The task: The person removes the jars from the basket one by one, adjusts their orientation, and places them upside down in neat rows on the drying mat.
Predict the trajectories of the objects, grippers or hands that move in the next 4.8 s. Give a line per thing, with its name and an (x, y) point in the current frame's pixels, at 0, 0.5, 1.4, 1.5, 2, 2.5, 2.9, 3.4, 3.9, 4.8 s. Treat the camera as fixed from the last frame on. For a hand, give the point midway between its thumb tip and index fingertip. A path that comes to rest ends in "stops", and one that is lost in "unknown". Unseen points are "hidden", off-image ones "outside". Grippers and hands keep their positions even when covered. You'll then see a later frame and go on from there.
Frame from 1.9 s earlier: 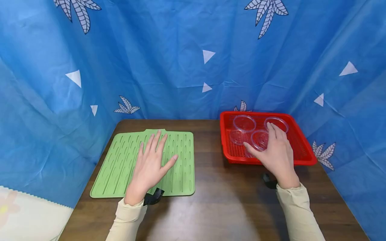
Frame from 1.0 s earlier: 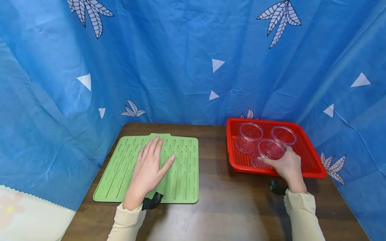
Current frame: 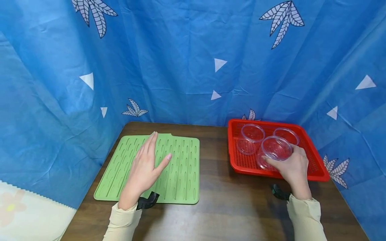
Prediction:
clear plastic jar: (272, 153) (272, 141) (232, 139) (228, 140) (217, 141) (213, 140) (213, 142) (204, 143) (207, 146) (204, 144)
left hand: (162, 145) (168, 144) (191, 138) (194, 137) (205, 140) (201, 142) (200, 144) (190, 143) (192, 145) (189, 140)
right hand: (280, 152) (274, 139) (231, 138) (226, 138) (203, 138) (200, 138) (200, 141) (209, 150) (225, 140) (221, 139)

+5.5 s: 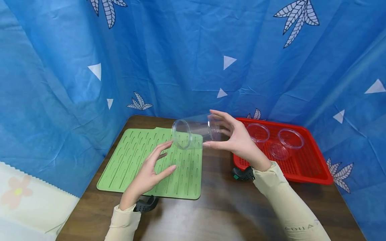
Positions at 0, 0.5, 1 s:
clear plastic jar: (197, 132) (177, 126) (156, 125)
left hand: (172, 156) (152, 171) (135, 181)
right hand: (207, 126) (179, 121) (156, 121)

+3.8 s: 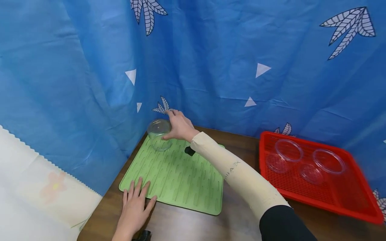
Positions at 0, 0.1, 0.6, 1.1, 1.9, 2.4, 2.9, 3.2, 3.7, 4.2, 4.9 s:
clear plastic jar: (283, 156) (283, 156) (283, 156) (283, 156) (283, 156) (283, 156) (283, 156) (288, 155) (287, 155) (288, 155) (291, 150)
right hand: (162, 123) (166, 122) (188, 111) (221, 101) (280, 111) (298, 131) (296, 145) (294, 150) (293, 155) (293, 154) (295, 148)

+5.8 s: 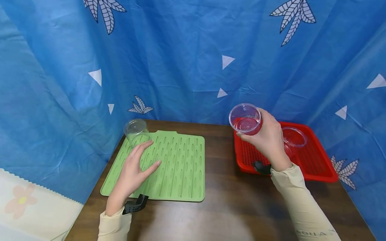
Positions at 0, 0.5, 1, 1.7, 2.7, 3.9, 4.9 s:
clear plastic jar: (246, 121) (230, 123) (220, 124) (217, 126) (212, 134) (218, 142) (203, 134)
left hand: (155, 154) (183, 133) (203, 121) (215, 125) (201, 134) (202, 140) (182, 156)
right hand: (248, 122) (232, 123) (220, 121) (218, 120) (231, 135) (233, 137) (215, 128)

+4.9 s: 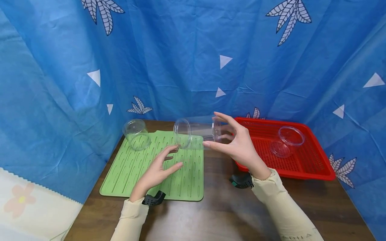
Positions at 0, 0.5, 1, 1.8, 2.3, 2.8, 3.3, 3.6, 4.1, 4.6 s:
clear plastic jar: (198, 133) (190, 121) (178, 121) (164, 131) (163, 134) stops
left hand: (179, 156) (152, 167) (128, 179) unknown
right hand: (211, 127) (194, 115) (179, 115) (161, 125) (157, 127) (154, 127) (154, 127) (154, 125) (156, 125) (162, 122)

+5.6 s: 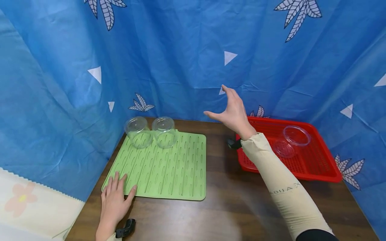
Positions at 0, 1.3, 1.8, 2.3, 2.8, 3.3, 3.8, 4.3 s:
clear plastic jar: (291, 141) (291, 141) (291, 141) (293, 142) (293, 142) (291, 141) (293, 138) (297, 130)
right hand: (213, 97) (306, 112) (308, 127) (306, 136) (300, 140) (301, 139) (302, 136) (306, 127)

